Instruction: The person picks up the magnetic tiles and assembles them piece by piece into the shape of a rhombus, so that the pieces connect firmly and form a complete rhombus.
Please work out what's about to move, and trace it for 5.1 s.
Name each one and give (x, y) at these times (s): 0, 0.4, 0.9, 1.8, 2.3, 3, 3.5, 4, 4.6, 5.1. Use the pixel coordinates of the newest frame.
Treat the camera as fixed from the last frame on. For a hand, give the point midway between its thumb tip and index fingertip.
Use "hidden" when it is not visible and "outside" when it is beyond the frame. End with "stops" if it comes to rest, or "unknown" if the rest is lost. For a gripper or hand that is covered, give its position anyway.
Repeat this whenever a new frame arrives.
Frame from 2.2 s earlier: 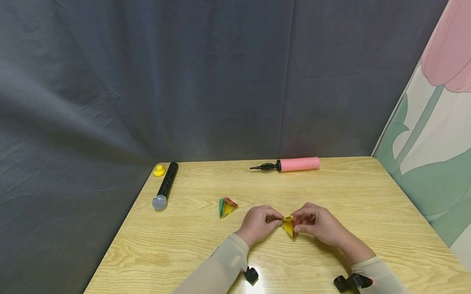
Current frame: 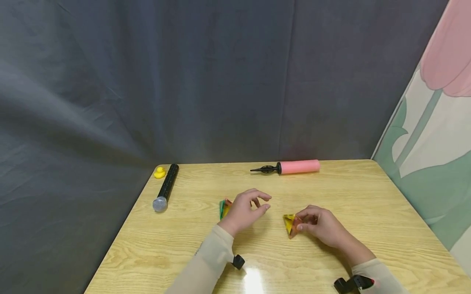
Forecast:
yellow and orange magnetic tile pyramid: (291, 224) (292, 223) (293, 221) (294, 220) (294, 219) (294, 219) (294, 220) (293, 219) (292, 216) (288, 214)
green, red and yellow magnetic tile pyramid: (224, 207) (224, 207) (224, 207) (224, 207) (224, 207) (227, 209) (229, 210) (234, 210) (240, 208) (244, 209)
left hand: (276, 203) (256, 189) (237, 184) (228, 194) (228, 199) (229, 204) (232, 208) (237, 208) (244, 207) (248, 208)
right hand: (300, 223) (301, 221) (303, 220) (303, 218) (304, 218) (304, 218) (304, 218) (303, 219) (302, 216) (298, 214)

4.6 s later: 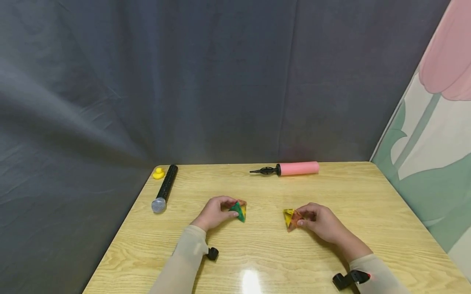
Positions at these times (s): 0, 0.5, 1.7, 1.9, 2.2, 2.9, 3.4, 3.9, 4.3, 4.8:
yellow and orange magnetic tile pyramid: (291, 218) (287, 216) (281, 213) (280, 213) (279, 214) (277, 215) (276, 216) stops
green, red and yellow magnetic tile pyramid: (239, 210) (243, 210) (250, 211) (251, 211) (254, 213) (259, 215) (262, 216) stops
left hand: (243, 209) (247, 209) (254, 210) (255, 210) (258, 212) (262, 213) (265, 214) stops
right hand: (301, 218) (297, 215) (291, 213) (290, 214) (289, 214) (286, 215) stops

